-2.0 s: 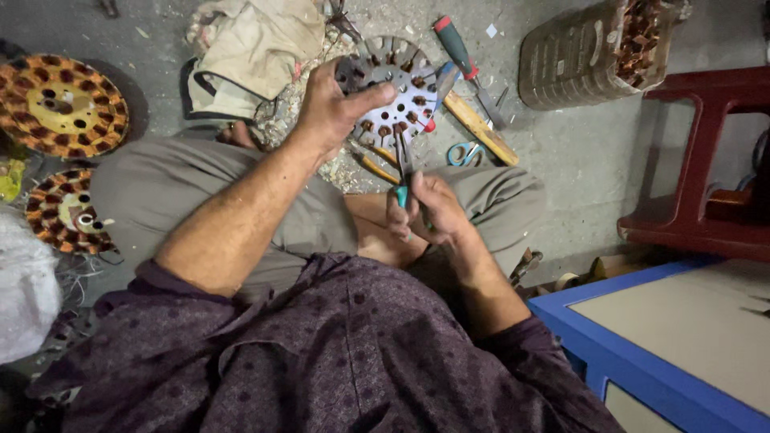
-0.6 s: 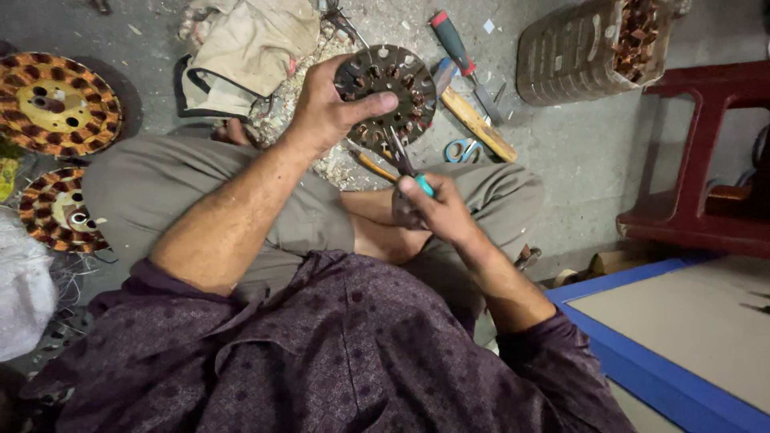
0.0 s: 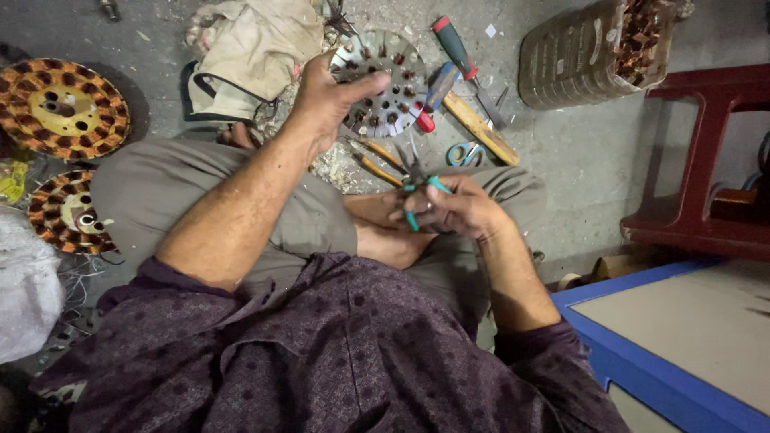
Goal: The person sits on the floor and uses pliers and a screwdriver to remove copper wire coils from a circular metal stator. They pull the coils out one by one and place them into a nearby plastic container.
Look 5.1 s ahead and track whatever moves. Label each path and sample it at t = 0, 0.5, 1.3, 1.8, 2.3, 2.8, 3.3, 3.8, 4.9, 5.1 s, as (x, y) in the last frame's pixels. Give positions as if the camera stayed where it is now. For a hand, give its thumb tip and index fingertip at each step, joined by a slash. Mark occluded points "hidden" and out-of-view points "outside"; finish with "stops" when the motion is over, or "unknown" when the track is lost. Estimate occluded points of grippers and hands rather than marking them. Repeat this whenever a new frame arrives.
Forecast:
round metal stator with copper coils: (377, 84) (391, 98) (428, 57) (366, 61) (372, 76) (374, 79) (382, 88) (388, 93) (392, 124) (389, 127)
teal-handled needle-nose pliers: (417, 180) (407, 165) (462, 128) (427, 135) (420, 149) (419, 144) (411, 147) (407, 156) (397, 196) (396, 191)
left hand: (386, 83)/(377, 59) (398, 103)/(389, 79) (383, 83)/(408, 69) (373, 67)/(368, 51) (378, 73)/(374, 59) (383, 76)/(378, 68) (390, 88)/(386, 76) (394, 96)/(387, 79) (406, 126)/(402, 104) (400, 137)/(384, 113)
right hand: (431, 186)/(411, 204) (425, 164)/(409, 202) (444, 141)/(462, 133) (416, 157)/(427, 144) (415, 168)/(415, 172) (406, 158)/(436, 172) (410, 165)/(407, 181) (412, 166)/(413, 190) (419, 185)/(414, 228) (411, 181)/(413, 219)

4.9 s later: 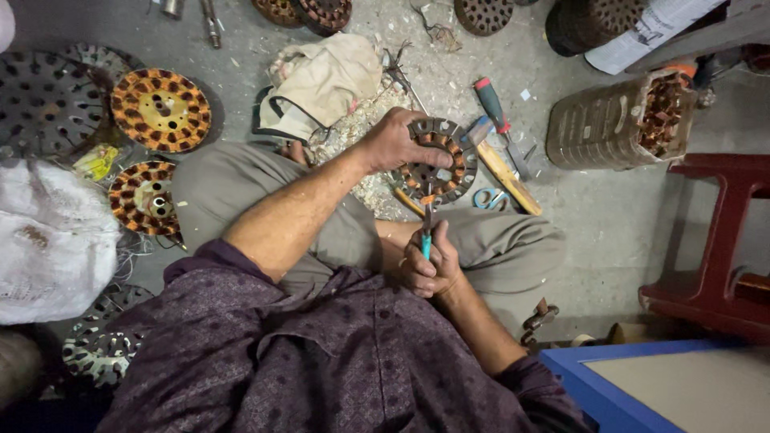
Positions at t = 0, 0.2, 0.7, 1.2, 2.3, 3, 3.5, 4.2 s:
round metal stator with copper coils: (434, 161) (430, 165) (427, 126) (428, 105) (404, 104) (404, 108) (423, 114) (435, 135)
teal-handled needle-nose pliers: (427, 229) (425, 224) (492, 197) (668, 162) (677, 141) (442, 178) (434, 189) (437, 189)
small copper wire coil: (427, 200) (422, 198) (493, 166) (665, 130) hidden hidden hidden hidden
left hand: (447, 165)/(446, 146) (439, 174)/(427, 152) (440, 132)/(430, 112) (429, 109)/(428, 97) (414, 108)/(398, 74) (415, 107)/(390, 80) (429, 118)/(406, 80) (445, 135)/(436, 101)
right hand: (449, 221)/(438, 261) (441, 217)/(438, 253) (486, 208)/(474, 216) (657, 186)/(669, 181) (659, 140)/(692, 140) (445, 192)/(443, 204) (452, 192)/(435, 210) (443, 203)/(437, 219)

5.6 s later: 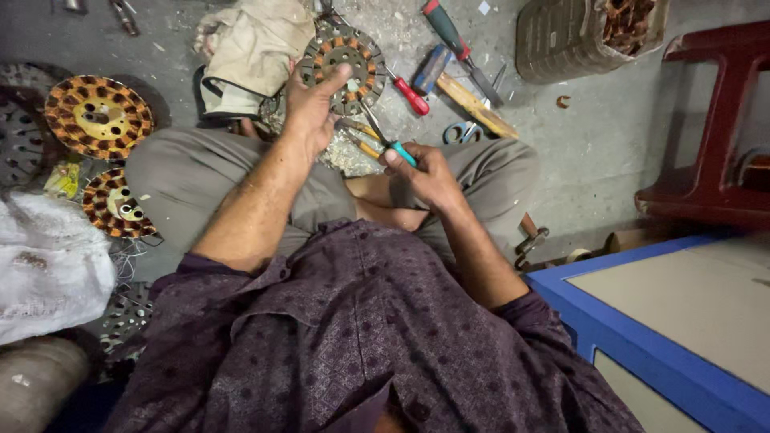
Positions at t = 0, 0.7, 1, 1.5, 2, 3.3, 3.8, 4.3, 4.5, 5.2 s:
round metal stator with copper coils: (342, 72) (355, 69) (364, 68) (344, 71) (341, 75) (366, 90) (352, 77) (345, 75) (347, 74) (368, 82)
teal-handled needle-nose pliers: (384, 138) (379, 126) (393, 141) (564, 125) (511, 128) (427, 133) (568, 130) (422, 136) (396, 134) (395, 138)
small copper wire coil: hidden (364, 93) (379, 96) (561, 103) stops
small copper wire coil: hidden hidden hidden hidden hidden (408, 96) (561, 113) (551, 109) stops
left hand: (351, 69)/(325, 49) (357, 61)/(352, 56) (366, 65)/(349, 58) (353, 69)/(323, 48) (356, 68)/(333, 47) (379, 83)/(357, 62) (362, 78)/(340, 50) (356, 68)/(335, 46) (356, 65)/(336, 46) (380, 81)/(358, 49)
right hand: (389, 155)/(386, 162) (381, 137)/(383, 154) (400, 145)/(396, 158) (548, 130)/(563, 134) (501, 131)/(499, 139) (430, 148)/(427, 158) (560, 141)/(575, 140) (427, 149)/(427, 157) (395, 148)/(398, 159) (393, 154)/(400, 164)

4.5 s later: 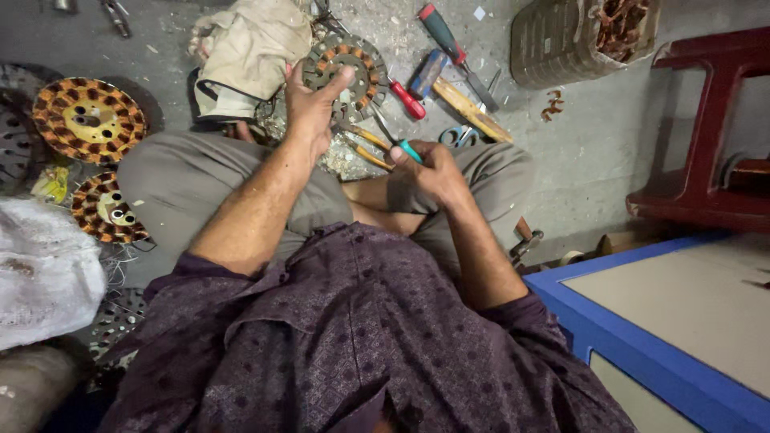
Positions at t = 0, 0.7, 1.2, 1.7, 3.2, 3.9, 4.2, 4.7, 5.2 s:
round metal stator with copper coils: (345, 78) (366, 87) (359, 87) (347, 80) (368, 89) (352, 76) (348, 77) (351, 76) (366, 88)
teal-handled needle-nose pliers: (393, 138) (392, 142) (409, 155) (554, 127) (391, 141) (563, 125) (548, 120) (396, 133) (394, 140)
small copper wire coil: hidden (376, 111) (396, 119) (547, 105) hidden hidden hidden hidden hidden
small copper wire coil: hidden hidden hidden hidden (375, 114) (553, 105) hidden hidden hidden
small copper wire coil: hidden hidden hidden hidden hidden hidden hidden (373, 100) (378, 118)
left hand: (354, 69)/(334, 51) (378, 86)/(356, 54) (368, 82)/(346, 61) (357, 81)/(338, 49) (375, 91)/(355, 66) (357, 78)/(337, 58) (360, 77)/(338, 49) (363, 70)/(342, 45) (378, 86)/(362, 59)
right hand: (393, 153)/(396, 163) (390, 158)/(397, 168) (404, 168)/(418, 167) (539, 139)/(556, 141) (386, 151)/(398, 157) (556, 140)/(569, 138) (532, 131)/(540, 137) (396, 150)/(401, 159) (400, 152)/(400, 172)

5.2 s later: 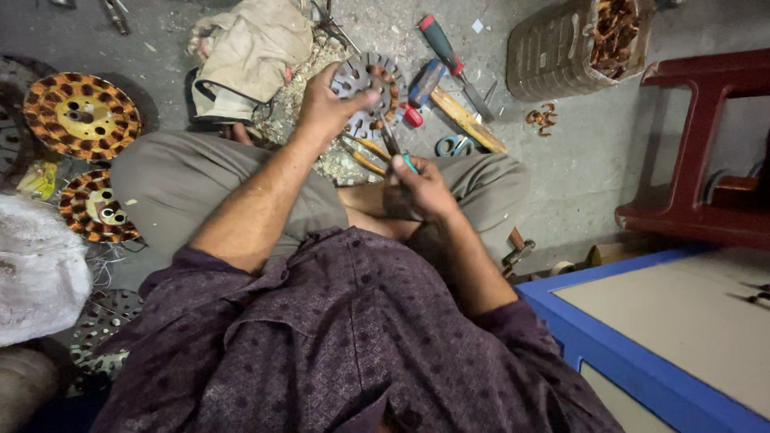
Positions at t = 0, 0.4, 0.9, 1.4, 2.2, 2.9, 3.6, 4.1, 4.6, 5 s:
round metal stator with copper coils: (367, 94) (367, 97) (350, 83) (349, 87) (373, 97) (354, 88) (342, 91) (359, 87) (372, 99) (357, 90)
teal-handled needle-nose pliers: (393, 147) (405, 161) (556, 138) (468, 139) (396, 147) (446, 148) (546, 134) (402, 139) (393, 147) (416, 157)
small copper wire coil: (378, 124) (390, 120) (549, 121) hidden hidden hidden hidden hidden hidden hidden
small copper wire coil: hidden hidden hidden hidden (382, 124) (431, 123) (543, 112) hidden hidden hidden
small copper wire coil: hidden hidden hidden hidden hidden hidden hidden hidden (380, 123) (399, 126)
left hand: (380, 93)/(364, 66) (378, 95)/(358, 78) (358, 83)/(344, 65) (359, 81)/(342, 66) (385, 104)/(374, 89) (362, 85)/(351, 65) (364, 86)/(348, 63) (371, 78)/(353, 58) (386, 97)/(366, 74) (372, 81)/(355, 65)
right hand: (399, 158)/(398, 178) (415, 160)/(410, 179) (547, 153)/(556, 149) (463, 150)/(458, 155) (388, 161)/(392, 169) (448, 162)/(442, 178) (529, 144)/(539, 150) (402, 153)/(401, 161) (392, 163)/(402, 169) (412, 174)/(416, 187)

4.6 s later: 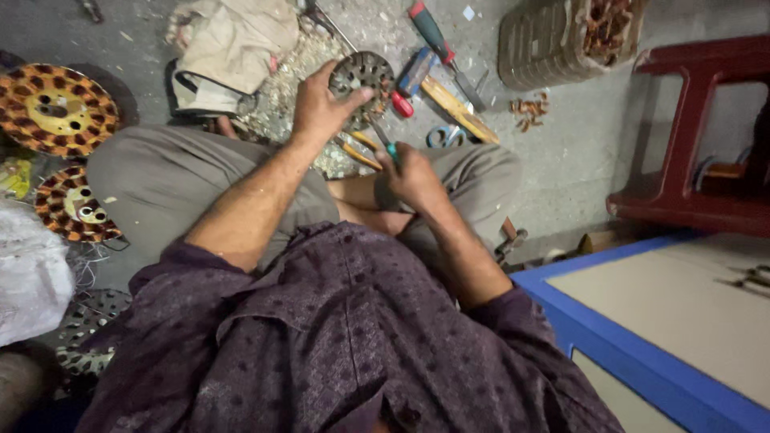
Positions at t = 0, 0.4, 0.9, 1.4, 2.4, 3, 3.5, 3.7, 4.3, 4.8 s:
round metal stator with copper coils: (361, 90) (345, 81) (337, 73) (334, 75) (359, 92) (339, 79) (335, 72) (337, 75) (352, 72) (366, 100)
teal-handled needle-nose pliers: (384, 140) (407, 149) (538, 121) (440, 134) (381, 146) (462, 139) (549, 131) (485, 133) (386, 134) (377, 150)
small copper wire coil: (369, 115) (389, 118) (529, 98) hidden hidden hidden hidden hidden hidden hidden
small copper wire coil: hidden hidden hidden hidden (369, 121) (451, 111) (543, 105) hidden hidden hidden
small copper wire coil: hidden hidden hidden hidden hidden hidden hidden hidden (365, 102) (453, 105)
left hand: (375, 88)/(354, 64) (360, 71)/(342, 54) (344, 70)/(334, 53) (345, 71)/(324, 54) (372, 90)/(361, 75) (347, 70)/(334, 50) (343, 73)/(329, 54) (349, 72)/(333, 52) (363, 73)/(350, 55) (379, 99)/(370, 84)
right hand: (382, 156)/(393, 163) (403, 167)/(407, 180) (529, 138)/(542, 136) (442, 148)/(442, 158) (377, 157)/(390, 164) (455, 154)/(466, 161) (536, 144)/(553, 147) (475, 144)/(472, 151) (380, 145)/(384, 158) (371, 153)/(385, 158)

